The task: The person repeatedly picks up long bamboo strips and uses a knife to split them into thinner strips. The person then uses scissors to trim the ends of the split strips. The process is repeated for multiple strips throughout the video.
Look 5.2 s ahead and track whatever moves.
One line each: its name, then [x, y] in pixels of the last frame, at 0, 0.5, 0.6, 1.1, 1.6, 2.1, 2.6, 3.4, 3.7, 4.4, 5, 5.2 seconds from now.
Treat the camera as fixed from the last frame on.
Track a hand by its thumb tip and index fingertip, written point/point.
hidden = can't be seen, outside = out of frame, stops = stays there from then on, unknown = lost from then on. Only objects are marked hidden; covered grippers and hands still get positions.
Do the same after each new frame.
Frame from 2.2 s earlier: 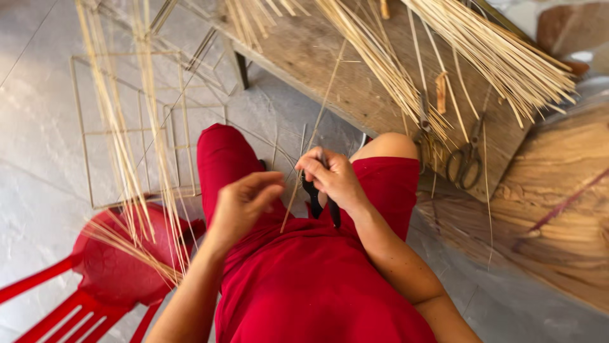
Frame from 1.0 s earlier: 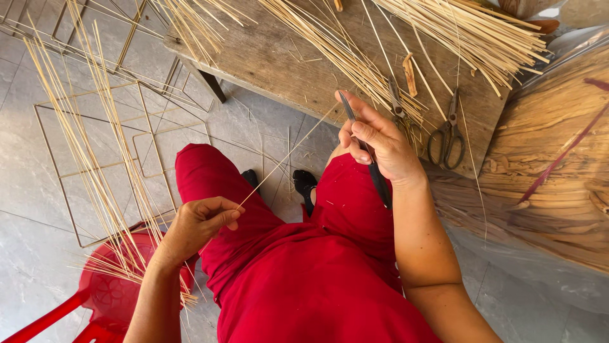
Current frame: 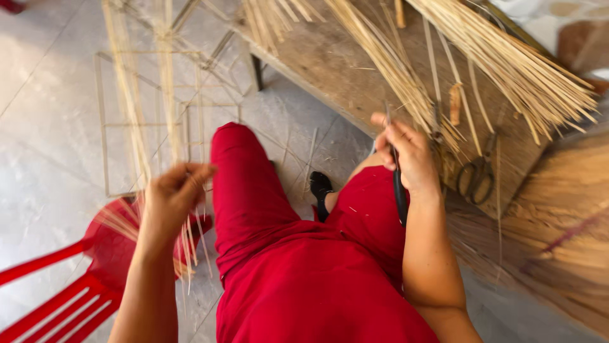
knife with black and red handle: [396, 167] [351, 179] [350, 181] [349, 230] [481, 211] [393, 168] [366, 175] [349, 171] [329, 169] [429, 150] [426, 16] [494, 32]
thin bamboo strip: [203, 183] [126, 132] [129, 128] [283, 121] [488, 154] [361, 95] [338, 82] [136, 196] [63, 237] hidden hidden hidden
thin bamboo strip: hidden hidden hidden hidden hidden hidden hidden hidden hidden hidden [434, 4] [460, 34]
left hand: [207, 171]/[212, 172] [132, 142]/[135, 139] [135, 138]/[138, 135] [293, 148]/[294, 144] [346, 159]/[349, 152] [365, 174]/[365, 172] [349, 170]/[346, 172] [260, 162]/[256, 158] [84, 242]/[82, 242] [67, 174]/[66, 161] [288, 112]/[297, 102] [287, 115]/[292, 108]
right hand: [389, 128]/[377, 119] [338, 148]/[329, 144] [339, 150]/[333, 140] [307, 173]/[303, 168] [463, 187]/[456, 188] [369, 151]/[368, 151] [349, 150]/[349, 153] [339, 147]/[335, 146] [321, 145]/[317, 146] [406, 88]/[401, 84] [406, 27]/[410, 31] outside

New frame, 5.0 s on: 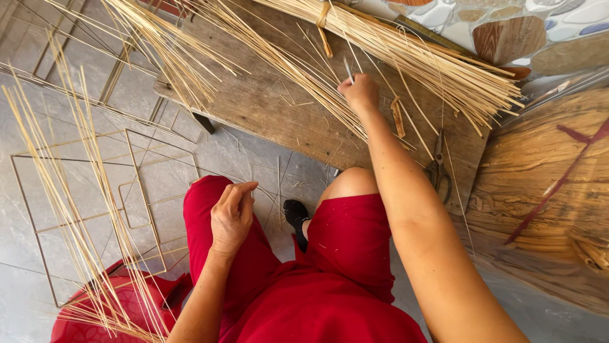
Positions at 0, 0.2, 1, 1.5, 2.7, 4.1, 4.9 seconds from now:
knife with black and red handle: [349, 73] [406, 89] [383, 186] [360, 131] [368, 134] stops
scissors with brass-coloured handle: hidden hidden hidden hidden [444, 249] [339, 233] [336, 193]
thin bamboo strip: [354, 59] [381, 88] [300, 252] [286, 228] [287, 252] [257, 278] outside
left hand: [249, 193]/[254, 184] [248, 196]/[251, 190] [285, 273]/[292, 266] [283, 259]/[289, 247] [279, 276]/[287, 266] [237, 315]/[248, 301] outside
right hand: [336, 82]/[340, 83] [380, 56]/[378, 59] [367, 168]/[366, 170] [350, 104]/[368, 86] [450, 258]/[434, 224] [338, 267]/[347, 230] [328, 212]/[323, 194]

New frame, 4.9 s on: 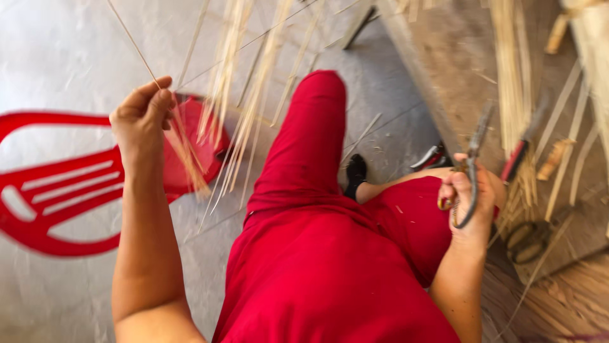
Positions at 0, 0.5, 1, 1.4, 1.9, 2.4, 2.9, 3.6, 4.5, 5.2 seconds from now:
knife with black and red handle: [522, 143] [522, 143] [522, 143] [522, 143] [528, 140] [552, 114] [595, 126] [552, 174] [590, 112] outside
scissors with brass-coloured handle: [470, 167] [459, 172] [531, 234] [543, 225] [544, 235] stops
long thin bamboo strip: hidden hidden hidden hidden hidden hidden [567, 124] [505, 184] [406, 157] [489, 195]
left hand: [168, 93]/[169, 84] [156, 140]/[137, 130] [238, 64]/[246, 56] [377, 115]/[387, 113] [375, 113]/[384, 111] [384, 111]/[393, 110] [379, 111]/[389, 109] [417, 193]/[427, 183] [277, 203]/[286, 203] [411, 195]/[425, 168]
right hand: [459, 175]/[460, 158] [447, 175]/[449, 158] [523, 236]/[550, 238] [536, 229]/[571, 231] [509, 158]/[522, 156] [528, 128]/[534, 130] [559, 142]/[567, 140] [512, 181]/[511, 182] [554, 106]/[559, 107] [591, 169]/outside

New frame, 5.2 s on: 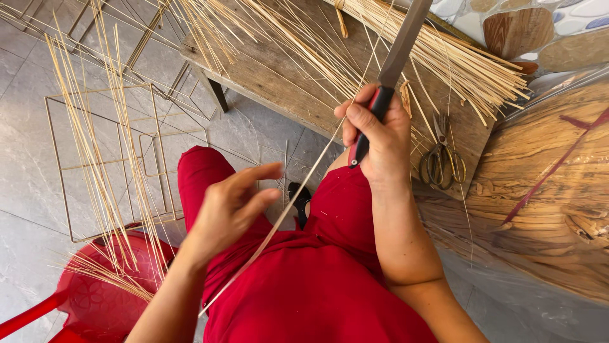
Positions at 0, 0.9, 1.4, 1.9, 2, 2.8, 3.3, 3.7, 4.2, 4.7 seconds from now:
knife with black and red handle: [386, 86] [323, 144] [312, 158] [322, 161] [322, 161] [312, 171] [311, 170] [310, 169] [314, 171] [300, 164]
long thin bamboo strip: [319, 160] [316, 145] [312, 142] [314, 144] [314, 143] [308, 147] [307, 145] stops
left hand: [274, 194]/[275, 169] [305, 171]/[310, 162] [301, 166]/[303, 156] [301, 162]/[313, 161] [300, 160]/[312, 163] [298, 158]/[305, 160] [297, 156]/[306, 158] [296, 154]/[305, 157] [298, 160]/[305, 162] [294, 161]/[299, 164]
right hand: [353, 107]/[362, 96] [323, 180]/[335, 127] [319, 187]/[327, 130] [329, 183]/[321, 137] [332, 182]/[323, 137] [320, 195]/[317, 137] [319, 192]/[312, 144] [318, 189]/[311, 145] [322, 191]/[314, 148] [313, 192]/[310, 150]

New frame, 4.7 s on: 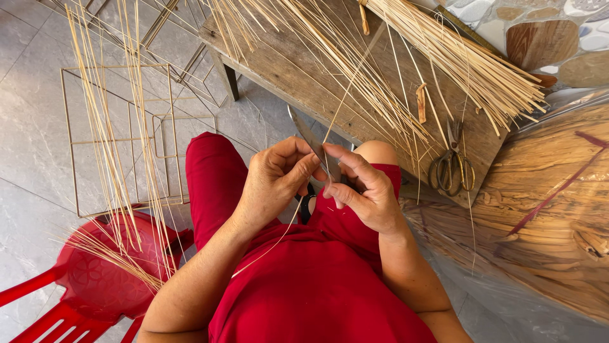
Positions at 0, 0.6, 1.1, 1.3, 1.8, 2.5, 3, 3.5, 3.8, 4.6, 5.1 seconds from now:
knife with black and red handle: [324, 160] [419, 125] [441, 99] [483, 89] [458, 110] [377, 100] [368, 100] stops
scissors with brass-coloured handle: [455, 156] [455, 156] [455, 156] [455, 156] [455, 156] [455, 156] [463, 151] [461, 157] [484, 143] [285, 153] [269, 188]
long thin bamboo strip: [324, 143] [322, 153] [342, 171] [343, 161] [287, 141] [296, 137] [280, 127] [285, 132] [289, 134] [235, 194] [181, 247]
left hand: [314, 156]/[318, 160] [316, 158]/[322, 161] [313, 197]/[317, 198] [283, 203]/[285, 205] [264, 179]/[271, 182] [276, 175]/[285, 175] [259, 178]/[268, 177] [260, 184]/[268, 182] [253, 192]/[263, 189] [176, 279]/[189, 277] [131, 310]/[141, 308]
right hand: [329, 189]/[330, 147] [407, 142]/[408, 104] [418, 100]/[415, 107] [478, 71]/[466, 80] [454, 97]/[444, 93] [374, 109]/[383, 89] [442, 170]/[462, 159] [450, 165]/[467, 156] [457, 159]/[457, 142] [299, 162]/[291, 151] [282, 194]/[278, 197]

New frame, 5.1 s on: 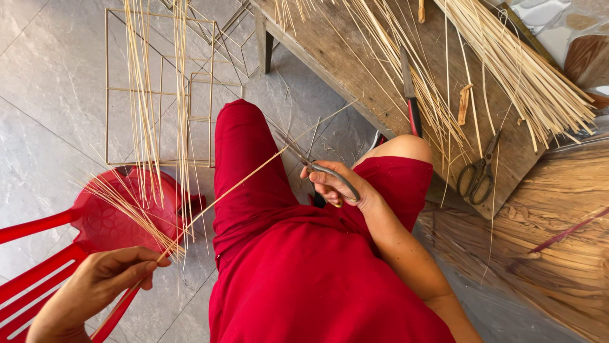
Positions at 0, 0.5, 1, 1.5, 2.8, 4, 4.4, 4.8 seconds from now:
knife with black and red handle: [410, 93] [410, 93] [410, 93] [410, 93] [410, 93] [416, 79] [414, 74] [393, 79]
scissors with brass-coloured handle: [312, 167] [333, 156] [316, 147] [316, 138] [381, 135] [496, 161] stops
long thin bamboo strip: [205, 210] [211, 161] [290, 120] [284, 104] hidden hidden hidden hidden
left hand: [153, 261]/[161, 261] [178, 211]/[185, 211] [290, 122]/[295, 122] [287, 131]/[294, 128] [149, 88]/[152, 78] [343, 110]/[347, 106] [337, 111]/[342, 107] [338, 113]/[344, 110]
right hand: [312, 175]/[306, 177] [325, 157]/[317, 155] [301, 164]/[305, 145] [307, 152]/[309, 137] [365, 145]/[366, 134] [409, 105]/[421, 92] [409, 96]/[417, 91] [392, 93]/[401, 94]

